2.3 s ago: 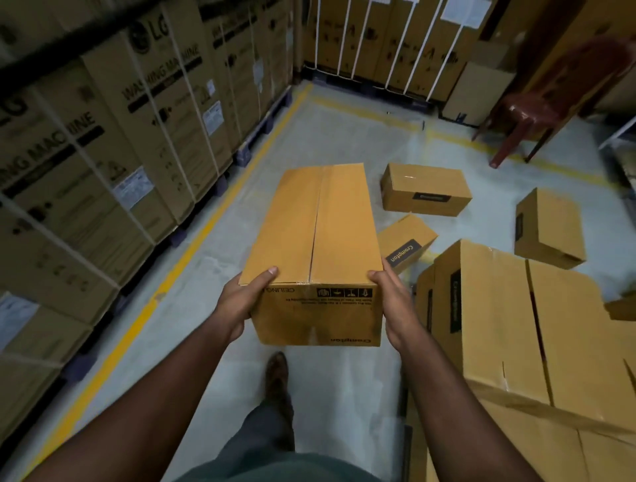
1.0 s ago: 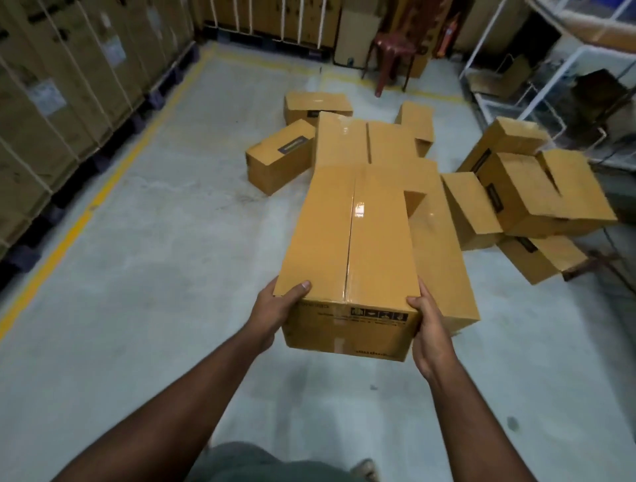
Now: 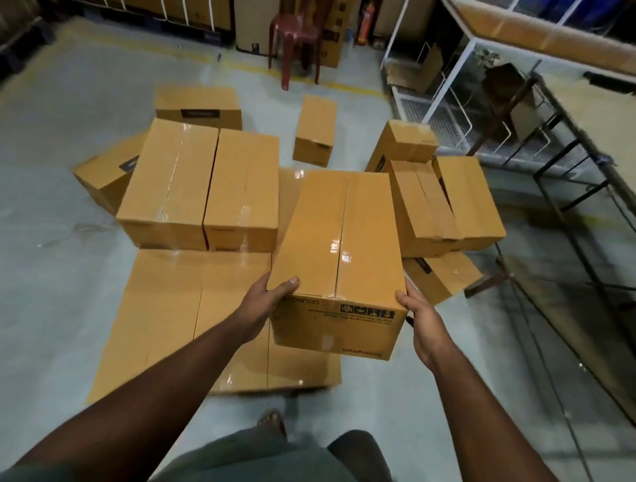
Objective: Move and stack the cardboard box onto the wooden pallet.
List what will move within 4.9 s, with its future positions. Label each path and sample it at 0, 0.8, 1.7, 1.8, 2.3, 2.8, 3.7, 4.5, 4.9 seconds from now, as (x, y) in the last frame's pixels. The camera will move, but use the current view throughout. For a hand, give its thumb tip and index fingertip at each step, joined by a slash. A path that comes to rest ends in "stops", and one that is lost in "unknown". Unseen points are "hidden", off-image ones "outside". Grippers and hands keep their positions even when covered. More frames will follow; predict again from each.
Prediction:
taped Crompton cardboard box: (340, 256) (314, 195) (301, 201) (302, 201) (302, 197) (310, 197) stops
left hand: (298, 278)/(292, 272) (315, 208)/(300, 202) (283, 229)/(277, 209) (283, 229)/(277, 209) (293, 236)/(278, 212) (309, 262)/(299, 260) outside outside outside
right hand: (398, 293)/(396, 274) (356, 214)/(361, 205) (333, 229)/(343, 216) (333, 228)/(343, 215) (330, 227)/(336, 207) (342, 251)/(339, 239) outside outside outside

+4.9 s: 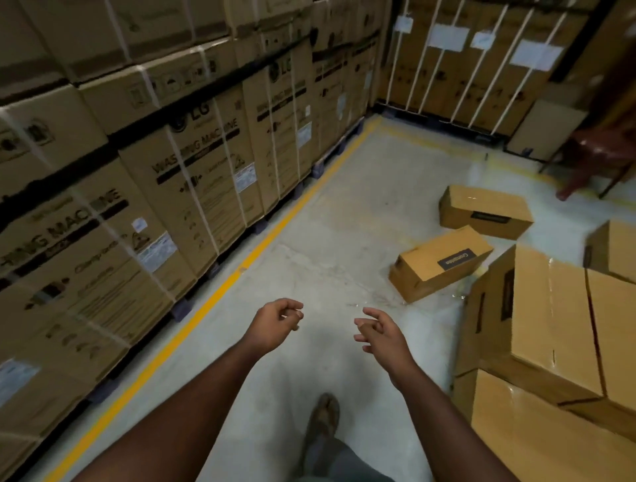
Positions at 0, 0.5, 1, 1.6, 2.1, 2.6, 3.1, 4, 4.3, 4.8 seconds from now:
taped Crompton cardboard box: (440, 263) (440, 263) (440, 263) (446, 249) (432, 239) (428, 204) (425, 205) (461, 403) outside outside
left hand: (296, 315)/(302, 310) (366, 219)/(371, 216) (406, 211)/(409, 211) (421, 255)/(407, 248) (413, 232)/(398, 229) (405, 204)/(396, 207) (402, 221)/(391, 221) (410, 480)/(395, 428) outside outside
right hand: (360, 319)/(362, 309) (409, 226)/(411, 224) (426, 216)/(426, 215) (432, 260)/(435, 261) (418, 255)/(414, 266) (433, 218)/(444, 223) (443, 229)/(462, 229) outside outside outside

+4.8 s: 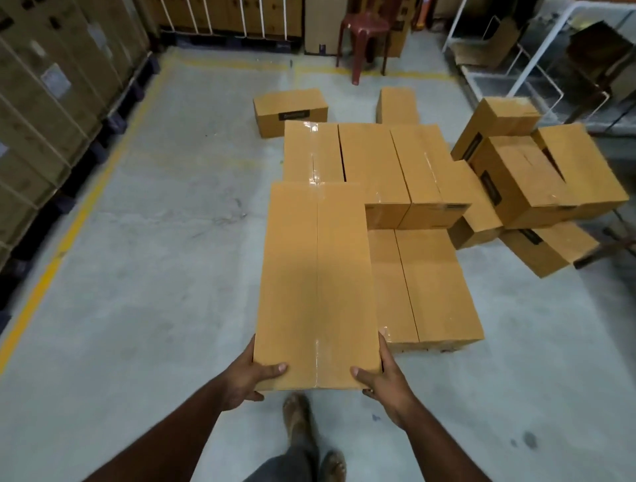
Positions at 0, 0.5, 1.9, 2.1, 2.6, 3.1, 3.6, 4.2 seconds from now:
taped Crompton cardboard box: (317, 282) (326, 293) (320, 277) (320, 278) (319, 276) (324, 259) stops
left hand: (291, 366)/(273, 333) (310, 344)/(294, 324) (306, 321)/(288, 300) (307, 320)/(288, 300) (304, 325)/(284, 309) (271, 328)/(265, 322) (118, 296)/(121, 293) (99, 159)/(102, 156)
right hand: (350, 372)/(377, 331) (356, 354)/(368, 329) (344, 317)/(361, 305) (342, 320)/(363, 306) (344, 327)/(364, 307) (318, 317)/(320, 304) (175, 268)/(179, 264) (158, 148)/(162, 149)

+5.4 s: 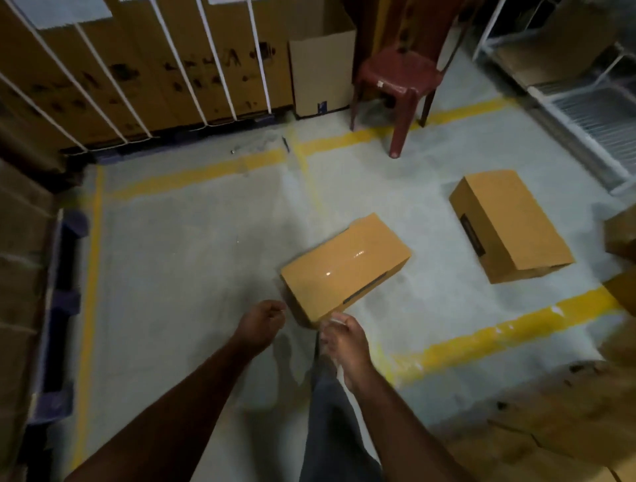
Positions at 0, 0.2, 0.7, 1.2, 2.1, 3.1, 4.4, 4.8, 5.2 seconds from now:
taped Crompton cardboard box: (345, 268) (345, 268) (355, 260) (318, 257) (275, 457) hidden hidden hidden hidden
left hand: (281, 323)/(284, 318) (301, 274)/(299, 272) (301, 284)/(286, 269) (284, 258)/(282, 256) outside unknown
right hand: (324, 327)/(329, 316) (324, 283)/(327, 279) (326, 293)/(336, 305) (325, 284)/(342, 279) outside/(375, 476) unknown

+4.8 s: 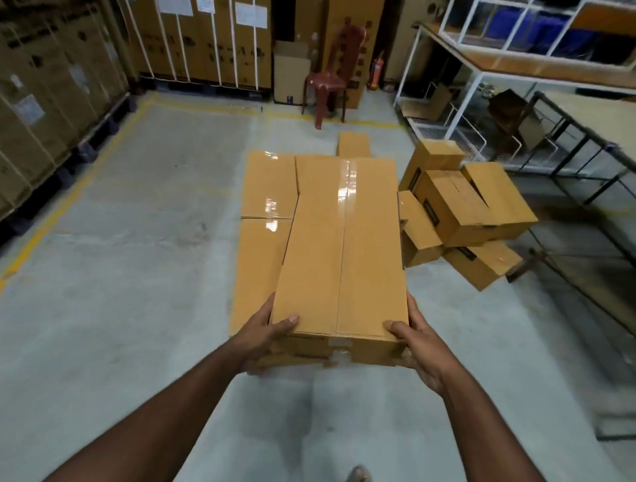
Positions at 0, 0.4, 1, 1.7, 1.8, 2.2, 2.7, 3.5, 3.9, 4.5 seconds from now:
taped Crompton cardboard box: (342, 255) (368, 276) (341, 281) (330, 291) (328, 287) (329, 283) (316, 282) stops
left hand: (297, 313)/(282, 290) (364, 318)/(347, 302) (336, 313)/(313, 297) (326, 343)/(304, 312) (322, 345)/(305, 310) (316, 332)/(307, 301) (333, 315)/(320, 299) (490, 269)/(483, 264) (547, 242)/(538, 237) (528, 195)/(522, 195)
right hand: (386, 320)/(402, 289) (425, 310)/(435, 292) (391, 303)/(397, 287) (369, 325)/(379, 305) (366, 325)/(378, 305) (362, 325)/(378, 298) (375, 300)/(370, 293) (539, 273)/(536, 266) (583, 238)/(574, 235) (556, 191)/(553, 189)

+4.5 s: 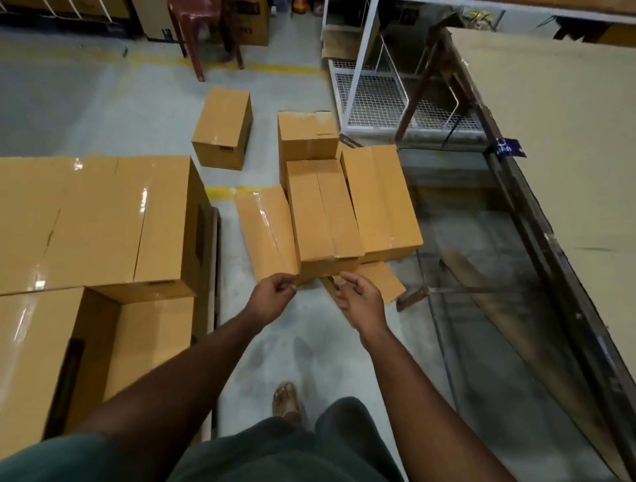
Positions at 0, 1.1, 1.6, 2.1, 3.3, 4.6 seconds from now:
taped Crompton cardboard box: (323, 216) (319, 215) (318, 239) (271, 302) outside (124, 387)
left hand: (294, 288)/(294, 281) (317, 249)/(303, 247) (299, 252)/(284, 243) (228, 390)/(202, 358) outside outside
right hand: (340, 283)/(340, 277) (345, 240)/(360, 239) (351, 255)/(358, 248) (319, 366)/(333, 337) outside outside/(135, 458)

